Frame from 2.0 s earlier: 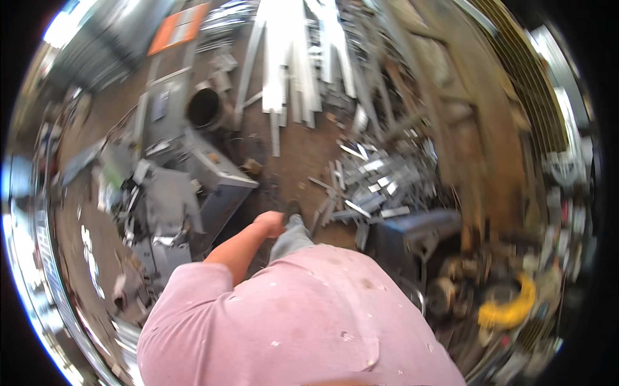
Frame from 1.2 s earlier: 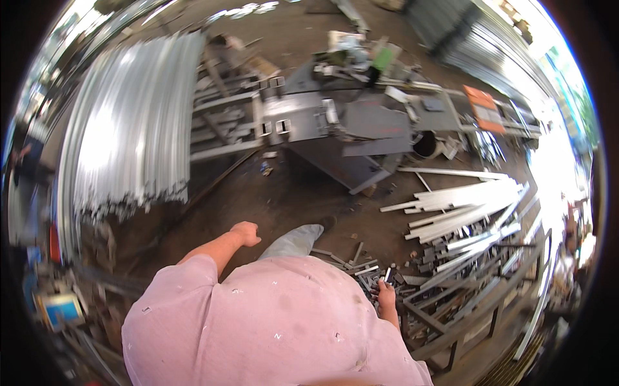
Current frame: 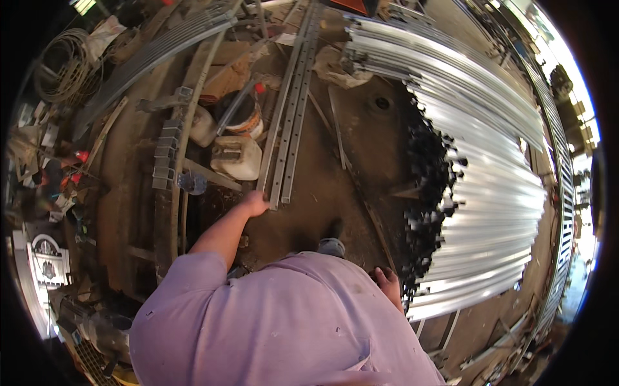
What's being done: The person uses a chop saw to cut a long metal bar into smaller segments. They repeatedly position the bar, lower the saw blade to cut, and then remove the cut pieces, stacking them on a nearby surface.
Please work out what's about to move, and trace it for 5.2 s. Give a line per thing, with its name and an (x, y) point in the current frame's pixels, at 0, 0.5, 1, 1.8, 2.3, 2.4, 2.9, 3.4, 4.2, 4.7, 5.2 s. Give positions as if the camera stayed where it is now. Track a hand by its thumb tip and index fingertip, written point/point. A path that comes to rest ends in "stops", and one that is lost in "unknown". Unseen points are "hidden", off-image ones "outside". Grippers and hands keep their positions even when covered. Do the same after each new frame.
left hand: (269, 207)/(263, 201) (240, 250)/(237, 249) (259, 169)/(255, 171) (284, 23)/(278, 25) outside outside outside outside outside outside outside
right hand: (377, 269)/(374, 269) (357, 139)/(357, 144) (354, 75)/(354, 85) (337, 13)/(335, 24) outside/(338, 7) outside/(336, 7) outside/(352, 4) outside/(377, 2) outside/(388, 0) outside/(407, 1) (429, 11)/(426, 13)

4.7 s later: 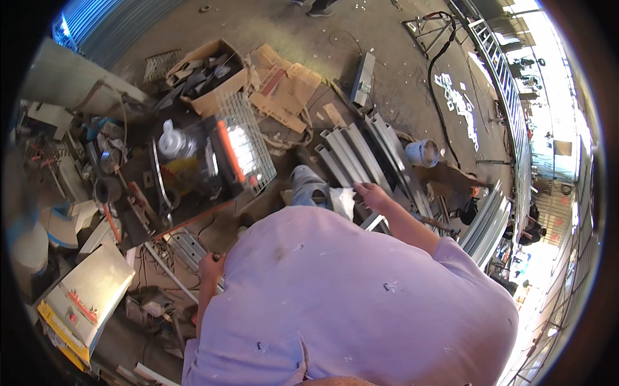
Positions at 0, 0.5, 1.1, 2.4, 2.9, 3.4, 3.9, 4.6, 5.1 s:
left hand: (225, 255)/(216, 260) (277, 169)/(262, 175) (243, 106)/(232, 98) (295, 205)/(283, 203) (301, 197)/(293, 208) (289, 161)/(283, 172) (275, 106)/(261, 109) (338, 11)/(330, 10) (398, 7)/(394, 4)
right hand: (355, 185)/(354, 192) (388, 147)/(382, 158) (430, 178)/(424, 189) (422, 176)/(415, 186) (425, 155)/(419, 166) (424, 124)/(417, 136) (414, 138)/(409, 151) (435, 87)/(427, 90) (390, 95)/(379, 100)

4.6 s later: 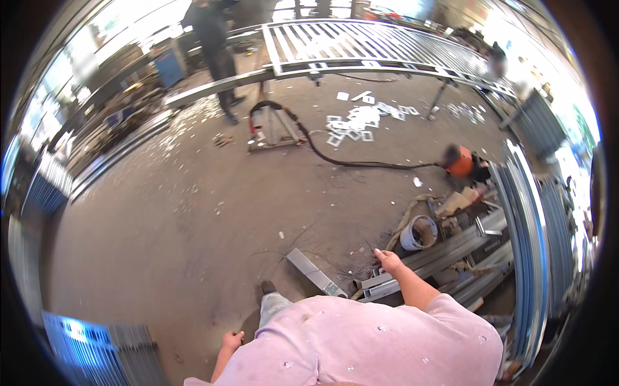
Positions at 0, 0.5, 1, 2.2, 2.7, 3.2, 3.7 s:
steel gate panel with parallel bars: (343, 45) (343, 45) (343, 45) (343, 45) (343, 45) (425, 47) (424, 50)
left hand: (244, 332)/(240, 336) (236, 211)/(229, 209) (279, 181)/(274, 180) (413, 107)/(409, 107) (439, 100)/(436, 100) (456, 86)/(452, 84) (455, 87)/(449, 85)
right hand: (377, 251)/(375, 259) (366, 320)/(364, 329) (375, 232)/(370, 243) (441, 186)/(436, 191) (475, 154)/(472, 158) (480, 141)/(478, 148) (486, 115)/(486, 119)

